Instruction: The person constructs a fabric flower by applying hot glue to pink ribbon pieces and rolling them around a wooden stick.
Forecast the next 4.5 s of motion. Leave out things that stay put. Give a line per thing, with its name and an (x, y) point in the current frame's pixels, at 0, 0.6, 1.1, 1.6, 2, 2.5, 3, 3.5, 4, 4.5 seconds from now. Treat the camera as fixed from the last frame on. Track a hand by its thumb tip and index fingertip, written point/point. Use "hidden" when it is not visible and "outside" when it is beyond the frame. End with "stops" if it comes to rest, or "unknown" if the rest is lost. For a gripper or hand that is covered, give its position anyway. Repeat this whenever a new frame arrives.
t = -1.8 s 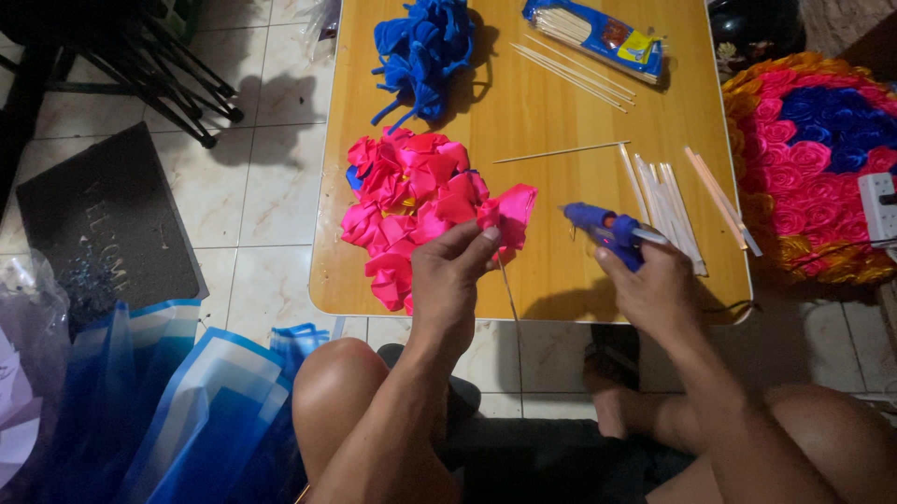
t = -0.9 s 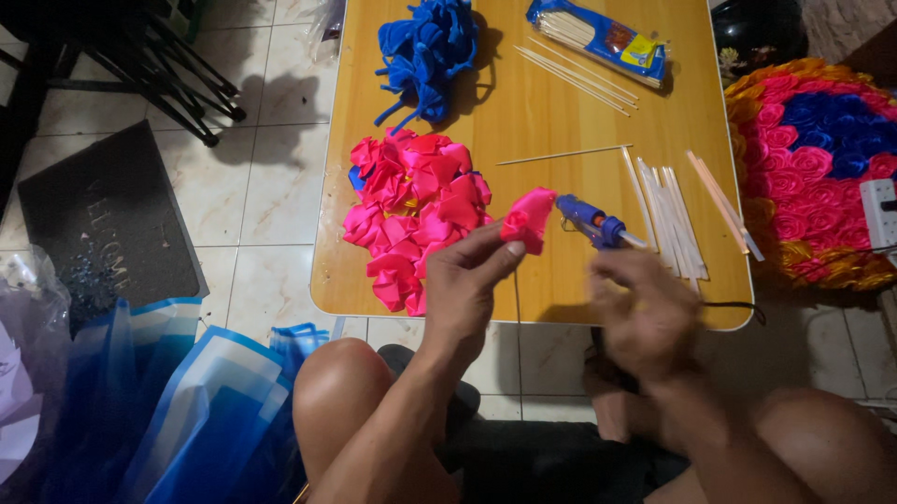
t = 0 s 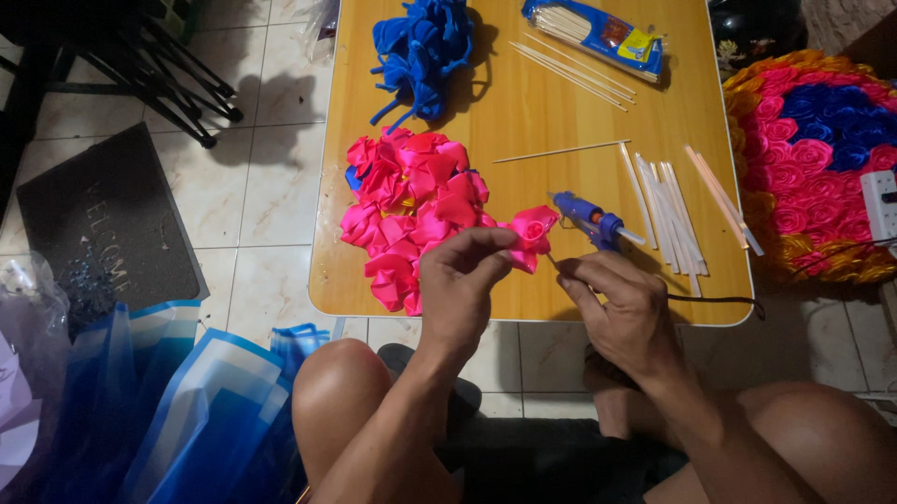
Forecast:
pink ribbon rose on a wooden stick: (533, 230) (538, 233) (540, 237) (542, 242) (533, 242) (557, 256) (569, 264) (540, 253) (538, 244) (489, 219)
left hand: (512, 257)/(514, 235) (536, 265)/(525, 236) (546, 267)/(520, 239) (559, 271)/(530, 244) (541, 260)/(500, 229) (562, 273)/(533, 242) (584, 291)/(560, 267) (553, 273)/(516, 239) (549, 269)/(542, 242) (502, 240)/(497, 225)
right hand: (562, 272)/(552, 274) (566, 275)/(556, 282) (563, 279)/(560, 297) (564, 283)/(559, 304) (560, 295)/(551, 303) (585, 277)/(580, 267) (584, 275)/(588, 256) (541, 301)/(542, 291) (544, 291)/(539, 286) (510, 270)/(498, 260)

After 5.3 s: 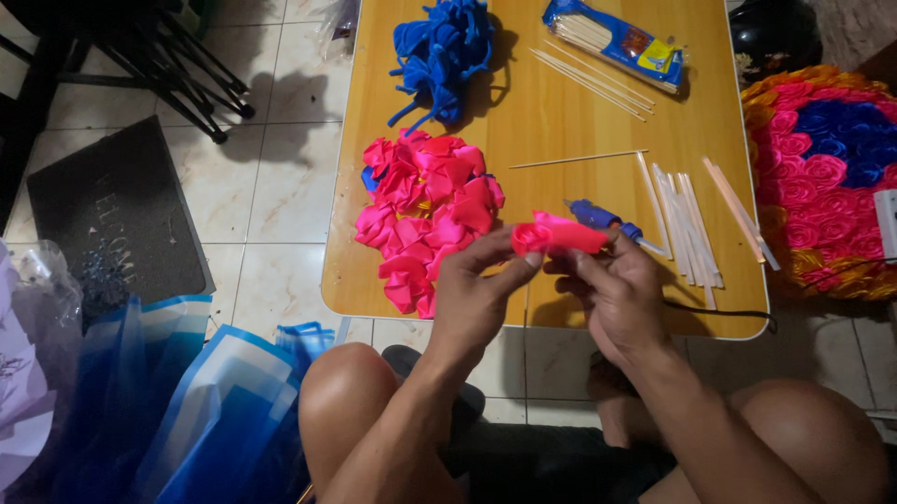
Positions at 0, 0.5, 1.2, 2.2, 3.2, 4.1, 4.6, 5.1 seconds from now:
blue hot glue gun: (603, 220) (603, 220) (603, 220) (603, 220) (603, 239) (654, 271) (700, 266) (666, 249)
pink ribbon rose on a wooden stick: (530, 239) (552, 247) (507, 238) (516, 253) (494, 247) (505, 251) (496, 247) (536, 267)
pink ribbon petal: (575, 235) (578, 264) (572, 275) (565, 251) (543, 242) (550, 242) (543, 234) (582, 265)
left hand: (543, 255)/(532, 236) (565, 268)/(559, 253) (532, 262)/(525, 248) (563, 284)/(556, 274) (544, 273)/(533, 264) (551, 264)/(546, 257) (541, 256)/(535, 260) (572, 281)/(574, 268)
right hand: (571, 253)/(580, 232) (564, 284)/(568, 261) (576, 276)/(580, 259) (565, 284)/(573, 271) (599, 259)/(612, 254) (643, 289)/(651, 288) (648, 278)/(653, 261) (585, 283)/(619, 263)

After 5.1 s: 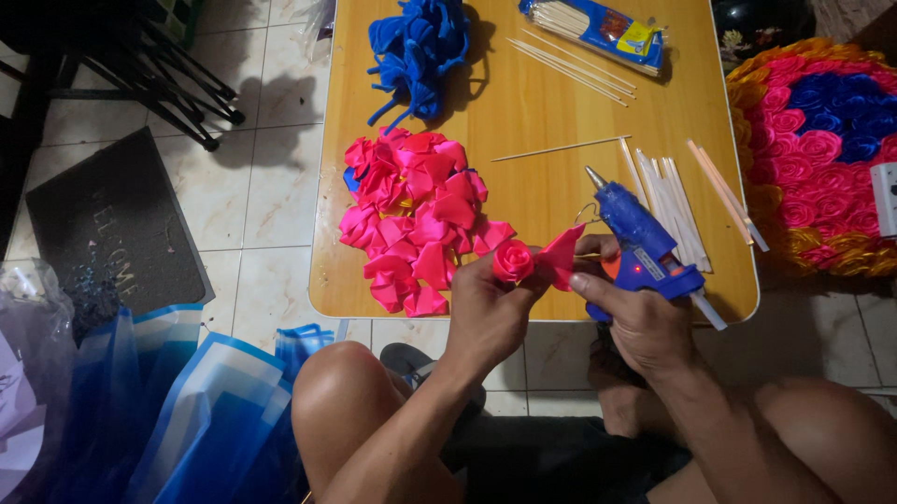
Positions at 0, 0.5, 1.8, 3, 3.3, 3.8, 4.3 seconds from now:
blue hot glue gun: (642, 235) (642, 232) (615, 282) (631, 249) (626, 249) (647, 240) (651, 234)
pink ribbon rose on a wooden stick: (513, 260) (510, 261) (468, 250) (511, 266) (519, 266) (513, 269) (515, 288)
pink ribbon petal: (559, 256) (555, 254) (506, 223) (559, 257) (558, 256) (561, 269) (571, 286)
left hand: (549, 272)/(550, 260) (554, 276)/(552, 262) (515, 248)/(499, 230) (568, 287)/(557, 259) (574, 290)/(563, 266) (559, 281)/(555, 265) (542, 276)/(547, 239)
right hand: (563, 274)/(597, 251) (579, 260)/(604, 253) (587, 293)/(610, 305) (571, 270)/(599, 264) (576, 276)/(602, 268) (589, 257)/(601, 259) (585, 267)/(611, 252)

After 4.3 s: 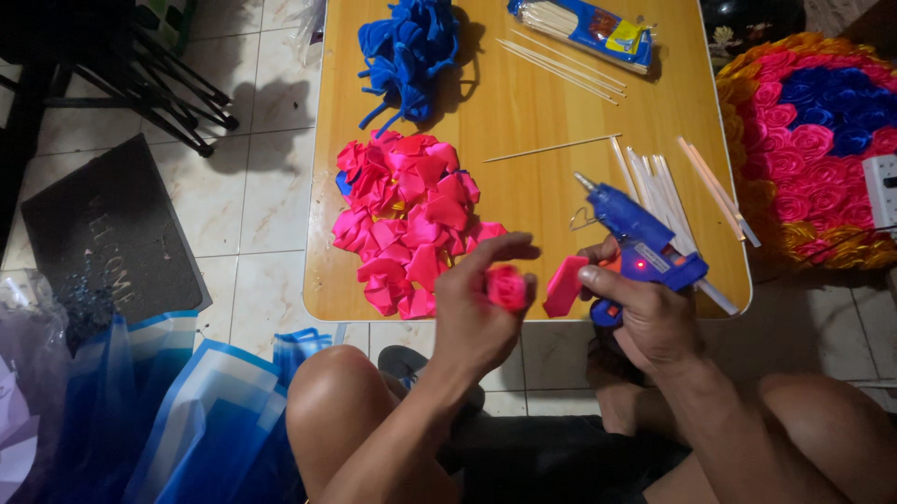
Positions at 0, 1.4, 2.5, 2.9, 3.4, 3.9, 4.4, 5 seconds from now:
blue hot glue gun: (639, 232) (602, 269) (590, 246) (592, 228) stops
pink ribbon rose on a wooden stick: (506, 288) (456, 253) (417, 237) (456, 253) (480, 261) (552, 320) (597, 301) (597, 260)
pink ribbon petal: (563, 286) (519, 247) (495, 225) (529, 254) (546, 277) (571, 371) (595, 376) (539, 283)
left hand: (533, 276)/(537, 240) (510, 255)/(504, 247) (484, 237)/(477, 231) (521, 256)/(512, 246) (527, 292)/(534, 285) (561, 355)/(531, 350) (572, 363)/(563, 362) (532, 280)/(522, 285)
right hand: (577, 266)/(602, 251) (577, 270)/(603, 295) (574, 269)/(591, 268) (576, 256)/(597, 230) (673, 265)/(673, 207) (541, 335)/(551, 313) (568, 326)/(563, 316) (579, 291)/(587, 289)

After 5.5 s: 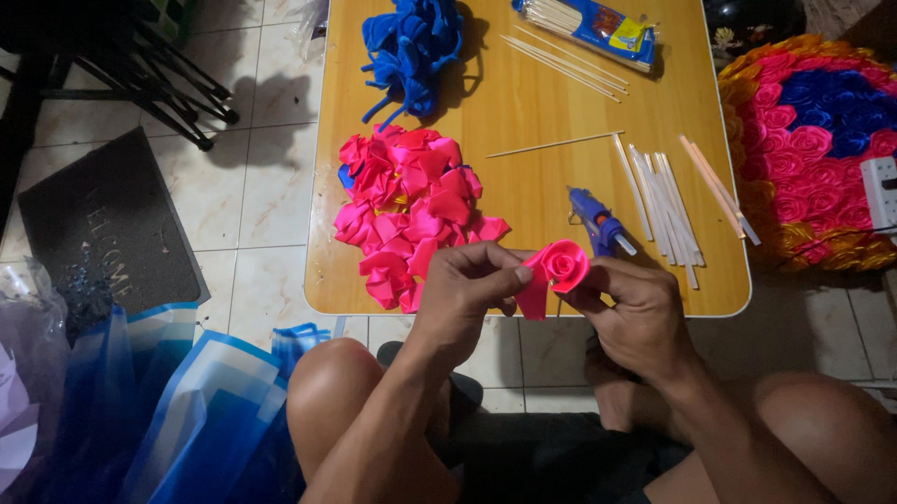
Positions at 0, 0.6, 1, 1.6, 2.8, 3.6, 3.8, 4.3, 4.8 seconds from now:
pink ribbon rose on a wooden stick: (563, 265) (562, 254) (557, 262) (553, 268) (554, 273) (532, 260) (535, 259) (561, 268) (528, 302)
left hand: (535, 274)/(524, 277) (556, 295)/(547, 257) (561, 287)/(531, 255) (558, 292)/(522, 258) (558, 291)/(515, 262) (538, 284)/(503, 237) (545, 300)/(513, 230) (555, 302)/(519, 208) (593, 343)/(586, 294)
right hand: (557, 277)/(559, 294) (565, 276)/(557, 286) (561, 282)/(557, 293) (551, 288)/(554, 293) (578, 288)/(579, 277) (553, 308)/(549, 287) (534, 315)/(539, 310) (534, 318)/(534, 311) (554, 335)/(544, 328)

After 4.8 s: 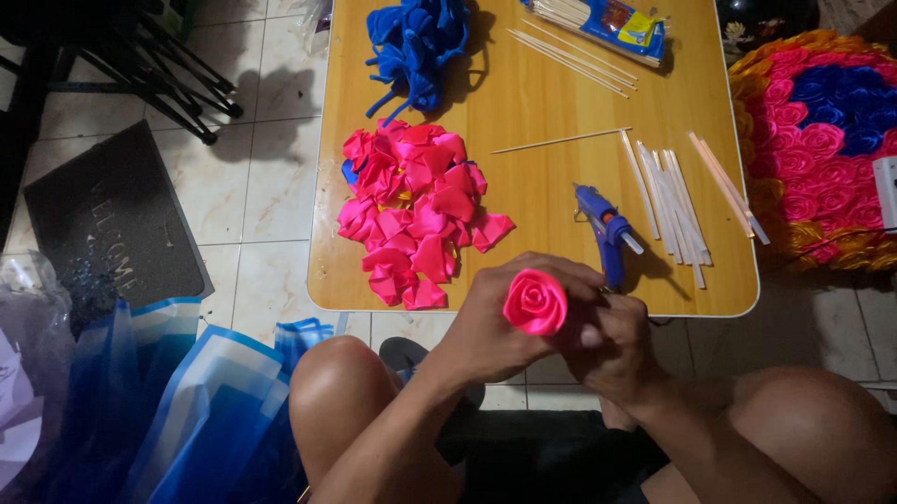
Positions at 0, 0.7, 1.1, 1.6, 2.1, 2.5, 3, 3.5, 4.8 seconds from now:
blue hot glue gun: (604, 220) (604, 220) (604, 220) (604, 220) (604, 220) (606, 225) (647, 260) (639, 260) (612, 240)
pink ribbon rose on a wooden stick: (535, 301) (414, 269) (439, 246) (481, 258) (482, 249) (482, 246) (466, 240) (478, 245) (456, 238)
pink ribbon petal: (492, 230) (492, 230) (495, 221) (559, 243) (533, 241) (541, 247) (520, 237) (531, 245) (526, 235)
left hand: (601, 344)/(595, 294) (488, 277)/(489, 264) (493, 262)/(483, 256) (535, 271)/(529, 259) (527, 262)/(522, 250) (539, 258)/(532, 252) (516, 247)/(504, 256) (528, 258)/(520, 253) (520, 244)/(505, 240)
right hand: (562, 335)/(550, 327) (511, 283)/(511, 259) (506, 240)/(501, 226) (561, 245)/(573, 232) (585, 308)/(578, 308) (587, 255)/(625, 244) (634, 274)/(621, 274) (625, 273)/(618, 292) (597, 259)/(614, 277)

